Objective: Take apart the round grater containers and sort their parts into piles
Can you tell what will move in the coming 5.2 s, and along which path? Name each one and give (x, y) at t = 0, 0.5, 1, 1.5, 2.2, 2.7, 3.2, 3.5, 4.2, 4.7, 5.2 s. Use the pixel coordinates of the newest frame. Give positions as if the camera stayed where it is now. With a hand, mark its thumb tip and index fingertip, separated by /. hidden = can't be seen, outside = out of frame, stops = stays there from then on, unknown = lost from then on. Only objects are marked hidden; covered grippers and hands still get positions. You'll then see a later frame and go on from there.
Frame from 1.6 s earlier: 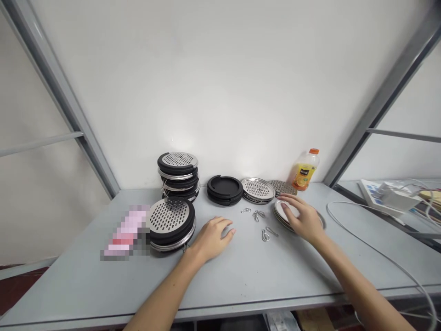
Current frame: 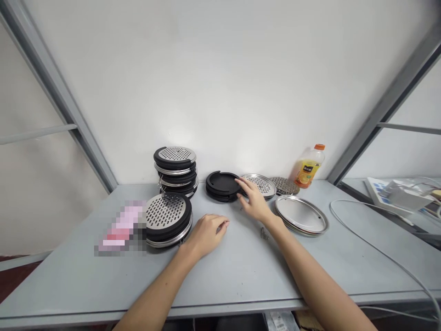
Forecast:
black plastic container base: (172, 223) (172, 223) (177, 220) (188, 212) (228, 197) (223, 202) (208, 194) (229, 223) (228, 230) stops
perforated round steel lid: (165, 211) (165, 211) (164, 208) (172, 206) hidden hidden hidden hidden hidden (216, 194) (225, 195)
red-bottomed round metal tray: hidden hidden hidden hidden hidden hidden (267, 186) (257, 184) (241, 187) (217, 209) (223, 211)
small metal hook clip: hidden hidden hidden hidden (245, 212) (246, 217) (238, 205) hidden hidden hidden hidden
left hand: (226, 223)/(232, 224) (228, 225)/(234, 225) (180, 230)/(180, 206) (182, 227)/(189, 210) (207, 195)/(209, 185) (214, 199)/(215, 192) (202, 202)/(200, 188) (225, 236)/(243, 229) (228, 221)/(213, 192) (228, 221)/(195, 189) (219, 213)/(207, 196)
right hand: (240, 195)/(235, 181) (233, 200)/(227, 190) (232, 201)/(228, 191) (233, 201)/(229, 187) (248, 181)/(234, 182) (247, 182)/(236, 185) (282, 170)/(272, 172) (278, 172)/(266, 173) (263, 178)/(253, 180) (228, 201)/(222, 197) (244, 188)/(236, 188)

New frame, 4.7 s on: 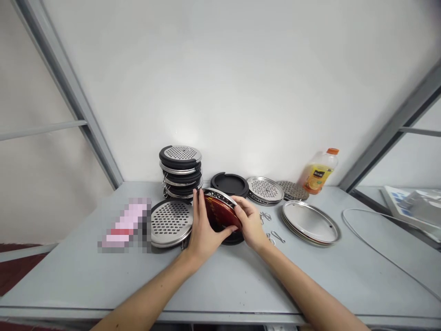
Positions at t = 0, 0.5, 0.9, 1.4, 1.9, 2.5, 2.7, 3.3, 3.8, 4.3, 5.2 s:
perforated round steel lid: (222, 196) (231, 197) (253, 189) (250, 190) (236, 197) (230, 198) (229, 200) (223, 195) (265, 176) (268, 177) (265, 186)
red-bottomed round metal tray: (223, 211) (229, 215) (236, 230) (228, 225) (229, 231) stops
thin toothed grater disc: hidden hidden (238, 225) (228, 224) stops
left hand: (233, 224)/(200, 190) (224, 216)/(213, 197) (227, 226)/(230, 229) (221, 230)/(227, 207) (223, 219)/(228, 209) (220, 218)/(228, 218) (221, 218)/(227, 218) (216, 216)/(224, 213) (230, 229)/(235, 215) (231, 231)/(238, 222) (230, 231)/(236, 223)
right hand: (234, 204)/(228, 199) (251, 191)/(242, 190) (280, 182)/(269, 181) (277, 182)/(260, 179) (260, 186)/(246, 184) (250, 190)/(245, 186) (253, 190)/(249, 183) (246, 202)/(243, 196) (282, 185)/(279, 180) (281, 188)/(280, 185) (279, 197)/(276, 189)

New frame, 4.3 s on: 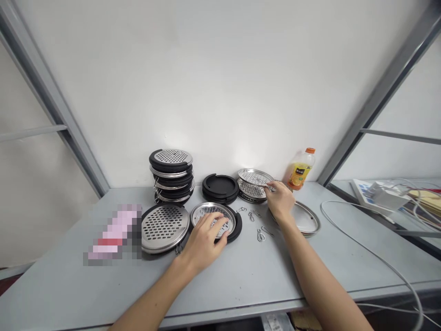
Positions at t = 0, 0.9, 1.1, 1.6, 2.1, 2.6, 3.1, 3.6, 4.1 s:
red-bottomed round metal tray: (214, 222) (214, 222) (214, 222) (214, 220) (215, 215) (222, 204) (221, 206) (217, 209) (219, 212)
thin toothed grater disc: (215, 222) (215, 222) (215, 222) (216, 218) (217, 213) (222, 202) (220, 204) (217, 208) (219, 212)
left hand: (224, 231)/(230, 221) (223, 231)/(229, 223) (224, 234)/(227, 223) (225, 232)/(225, 233) (218, 224)/(221, 224) (226, 232)/(207, 193) (226, 230)/(199, 190) (223, 229)/(204, 193) (226, 233)/(212, 197)
right hand: (268, 186)/(267, 184) (267, 196)/(264, 188) (269, 191)/(267, 188) (241, 200)/(236, 199) (233, 208)/(227, 203) (244, 197)/(238, 191) (242, 199)/(235, 193) (238, 206)/(232, 191) (242, 200)/(232, 197)

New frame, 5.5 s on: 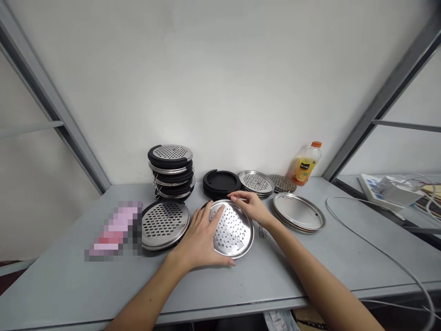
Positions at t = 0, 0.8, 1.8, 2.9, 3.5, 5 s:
red-bottomed round metal tray: (229, 230) hidden (227, 226) (226, 225) (227, 225) (226, 221)
thin toothed grater disc: (229, 230) hidden (227, 226) (225, 225) (226, 224) (226, 221)
right hand: (231, 197)/(228, 197) (242, 194)/(233, 193) (246, 205)/(243, 206) (233, 206)/(227, 206) (235, 206)/(230, 207) (246, 196)/(245, 198)

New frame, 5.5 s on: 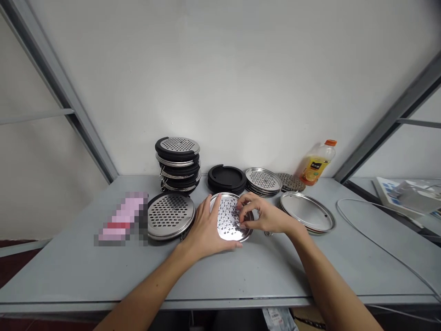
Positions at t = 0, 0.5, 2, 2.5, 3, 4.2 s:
thin toothed grater disc: (229, 218) (227, 215) (229, 200) (228, 195) (255, 177) (288, 180)
left hand: (240, 247)/(220, 194) (239, 242)/(219, 195) (213, 207)/(220, 203) (207, 202)/(214, 197) (215, 204)/(217, 194) (230, 222)/(232, 219)
right hand: (240, 226)/(240, 225) (239, 227)/(237, 229) (259, 194)/(255, 195) (244, 197)/(240, 194) (276, 179)/(272, 175) (302, 189)/(300, 188)

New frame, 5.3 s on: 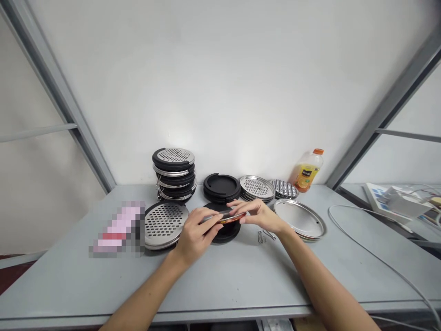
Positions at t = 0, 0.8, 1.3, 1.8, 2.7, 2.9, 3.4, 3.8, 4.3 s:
black plastic container base: (225, 231) (219, 222) (218, 222) (222, 220) (228, 224) (232, 233) (231, 242) stops
red-bottomed round metal tray: (225, 216) (300, 214) stops
small metal hook clip: hidden hidden hidden hidden (240, 204) (237, 209) (232, 213) (237, 216) hidden
left hand: (217, 224)/(223, 215) (225, 232)/(229, 228) (226, 243)/(229, 229) (225, 236)/(229, 226) (220, 220)/(213, 201) (218, 223)/(213, 204) (225, 243)/(228, 218) (227, 244)/(231, 225) (227, 244)/(230, 225)
right hand: (240, 221)/(234, 214) (292, 231)/(288, 223) (275, 222)/(271, 213) (251, 201)/(248, 204) (244, 202)/(242, 213) (242, 206)/(233, 211) (234, 213)/(229, 211) (237, 216)/(233, 215) (237, 215)/(231, 213)

